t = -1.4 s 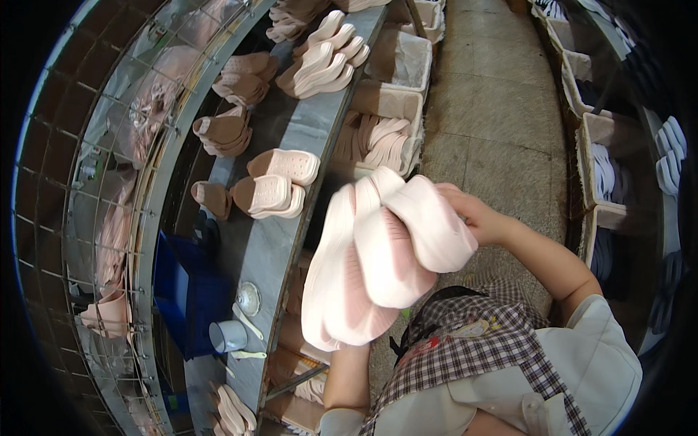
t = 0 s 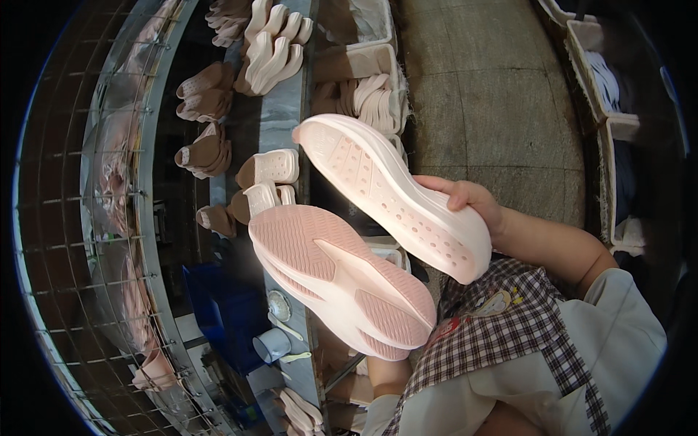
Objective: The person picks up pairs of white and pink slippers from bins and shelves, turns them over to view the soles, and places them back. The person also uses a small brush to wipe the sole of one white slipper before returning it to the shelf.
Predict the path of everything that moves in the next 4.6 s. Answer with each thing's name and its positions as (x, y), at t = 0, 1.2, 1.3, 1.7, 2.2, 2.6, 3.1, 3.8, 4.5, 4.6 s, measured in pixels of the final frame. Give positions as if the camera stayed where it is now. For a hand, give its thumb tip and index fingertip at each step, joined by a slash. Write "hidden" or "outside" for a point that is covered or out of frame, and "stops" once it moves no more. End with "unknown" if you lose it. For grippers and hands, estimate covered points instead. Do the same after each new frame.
stack of pink and white soles: (376, 234) (410, 232) (397, 244) (399, 245) (403, 230) (423, 224) (442, 269) (349, 292) (325, 277) (325, 277)
single pale pink sole: (255, 199) (255, 199) (255, 199) (255, 199) (252, 203) (379, 233) (399, 252) hidden hidden hidden
left hand: (357, 251)/(375, 223) (333, 262)/(347, 229) (343, 253)/(350, 230) (372, 242)/(353, 221) (276, 216)/(260, 213) (427, 313)/(423, 298) (385, 300)/(366, 285) (324, 296)/(321, 298) (318, 272)/(313, 271) (319, 271)/(314, 270)
right hand: (453, 217)/(389, 197) (462, 211)/(418, 203) (454, 219)/(414, 206) (415, 226)/(402, 214) (419, 218)/(407, 196) (423, 218)/(414, 195) (425, 248)/(412, 217) (354, 290)/(359, 273) (343, 300)/(340, 298) (343, 300)/(340, 297)

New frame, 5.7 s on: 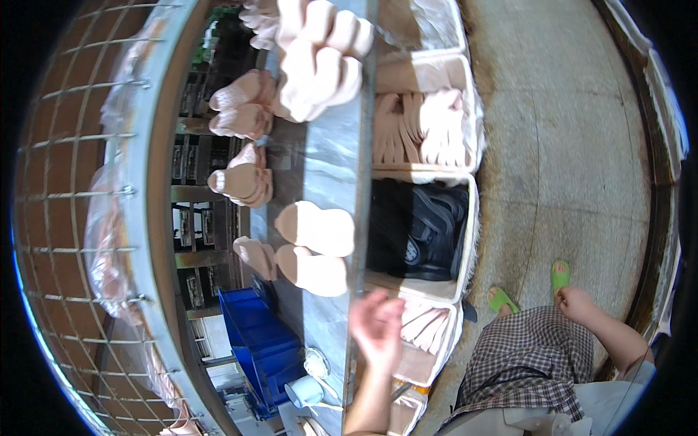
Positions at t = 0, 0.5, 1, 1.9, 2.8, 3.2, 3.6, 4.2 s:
stack of pink and white soles: (240, 184) (241, 183) (239, 196) (503, 293) (525, 308) (528, 306) (521, 299) (512, 284)
left hand: (403, 318)/(362, 298) (242, 190)/(258, 188) (246, 206)/(256, 200) (423, 331)/(467, 283) (517, 282)/(537, 289) (521, 281)/(540, 287) (527, 280)/(562, 271) (484, 266)/(516, 247)
right hand: (562, 305)/(562, 300) (541, 299)/(542, 289) (519, 284)/(520, 272) (551, 332)/(553, 235) (567, 280)/(530, 295) (570, 277)/(533, 294) (587, 300)/(571, 248) (553, 361)/(579, 254)

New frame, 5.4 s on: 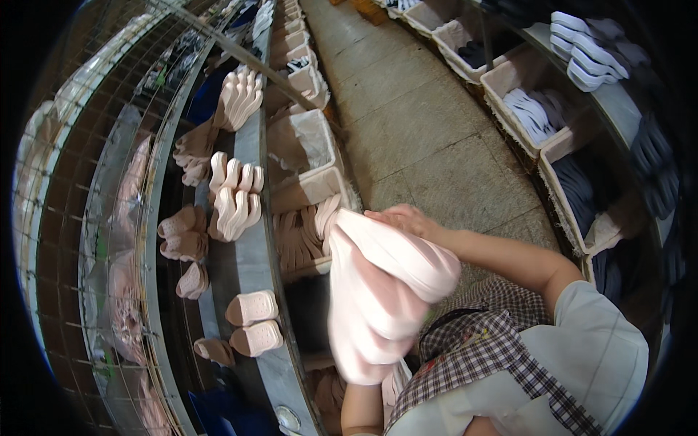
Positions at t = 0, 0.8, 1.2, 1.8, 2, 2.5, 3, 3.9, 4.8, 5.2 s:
stack of pink and white soles: (382, 289) (386, 285) (361, 288) (379, 274) (367, 288) (378, 276) (341, 297) (324, 308) (348, 301) (347, 302)
left hand: (353, 289)/(364, 272) (355, 306)/(354, 282) (338, 289)/(355, 263) (319, 302)/(335, 272) (322, 291)/(337, 264) (314, 298)/(323, 272) (297, 270)/(310, 255) (307, 314)/(317, 297) (303, 274)/(311, 262) (324, 301)/(331, 286)
right hand: (387, 246)/(369, 220) (423, 268)/(409, 243) (396, 268)/(373, 243) (418, 254)/(388, 250) (410, 267)/(388, 253) (421, 256)/(393, 252) (386, 306)/(373, 264) (367, 314)/(351, 272) (374, 301)/(365, 261) (372, 285)/(358, 261)

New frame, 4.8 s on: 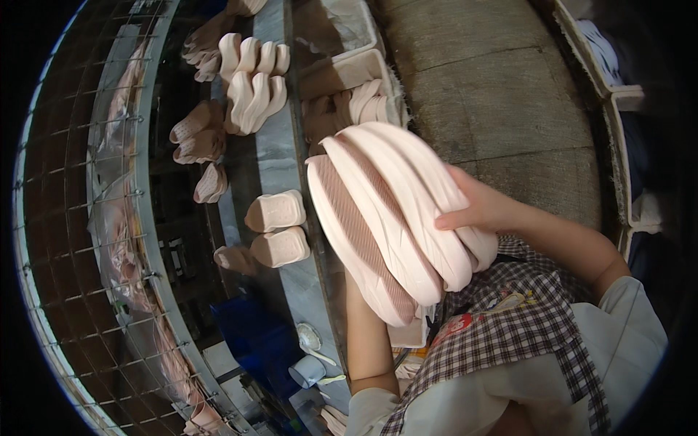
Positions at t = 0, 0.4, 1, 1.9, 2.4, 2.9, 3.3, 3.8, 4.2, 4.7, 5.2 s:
stack of pink and white soles: (398, 218) (400, 221) (397, 215) (399, 235) (421, 209) (481, 240) (512, 292) (382, 324) (326, 317) (328, 286) (333, 285)
single pale pink sole: (275, 211) (275, 211) (275, 211) (275, 211) (280, 224) (470, 269) (503, 314) (379, 344) (318, 331) hidden hidden
left hand: (341, 177)/(351, 159) (366, 214)/(376, 193) (374, 210)/(380, 193) (318, 214)/(279, 209) (326, 259)/(295, 254) (430, 281)/(377, 238) (464, 326)/(463, 291) (378, 362)/(366, 356) (341, 341)/(333, 343) (328, 311)/(312, 314) (335, 301)/(316, 296)
right hand: (438, 226)/(424, 165) (450, 213)/(419, 165) (444, 224)/(426, 158) (423, 204)/(406, 184) (434, 179)/(417, 180) (465, 219)/(454, 225) (486, 280)/(488, 288) (400, 276)/(401, 274) (362, 294)/(353, 287) (355, 290)/(349, 285) (353, 292)/(352, 287)

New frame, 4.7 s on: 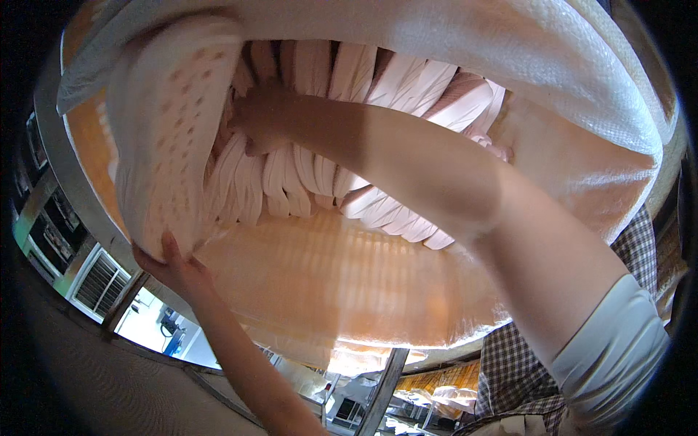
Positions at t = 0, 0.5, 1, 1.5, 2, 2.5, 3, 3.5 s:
stack of pink and white soles: (174, 136) (203, 130) (193, 138) hidden hidden hidden hidden hidden
left hand: (168, 233)/(138, 237) (207, 176)/(159, 167) (208, 127)/(177, 117) (588, 346)/(595, 314) unknown
right hand: (259, 148)/(243, 129) (252, 157)/(252, 136) (301, 208)/(302, 168) (636, 313)/(631, 304) unknown

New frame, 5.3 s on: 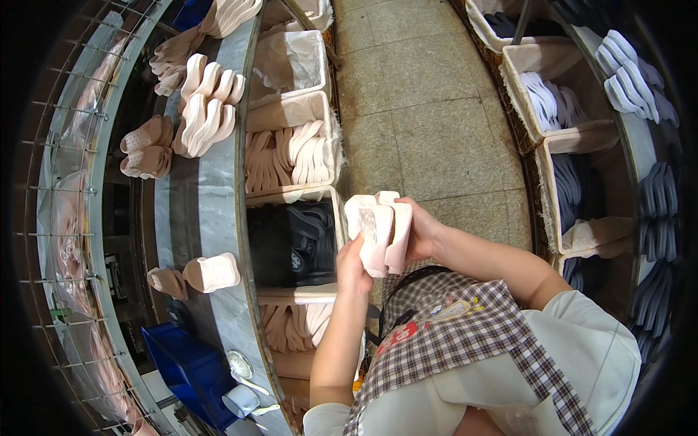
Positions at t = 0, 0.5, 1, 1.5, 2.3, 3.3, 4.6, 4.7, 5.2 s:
pair of pink and white soles: (378, 232) (346, 218) (332, 208) (331, 216) (317, 223) (294, 229) (195, 242) stops
pair of pink and white soles: (168, 283) (168, 283) (168, 283) (168, 283) (168, 283) (168, 283) (164, 269) (189, 250) (333, 240)
left hand: (361, 234)/(369, 229) (335, 220)/(322, 201) (326, 224)/(295, 203) (324, 230)/(295, 207) (307, 216)/(321, 199) (299, 219)/(307, 202) (192, 311)/(192, 300) (215, 309)/(216, 291) (318, 233)/(309, 220)
right hand: (394, 198)/(367, 223) (369, 202)/(348, 195) (373, 212)/(346, 193) (375, 220)/(347, 199) (368, 229)/(362, 225) (347, 227)/(333, 209) (234, 233)/(232, 222) (233, 242)/(233, 223) (354, 207)/(324, 232)

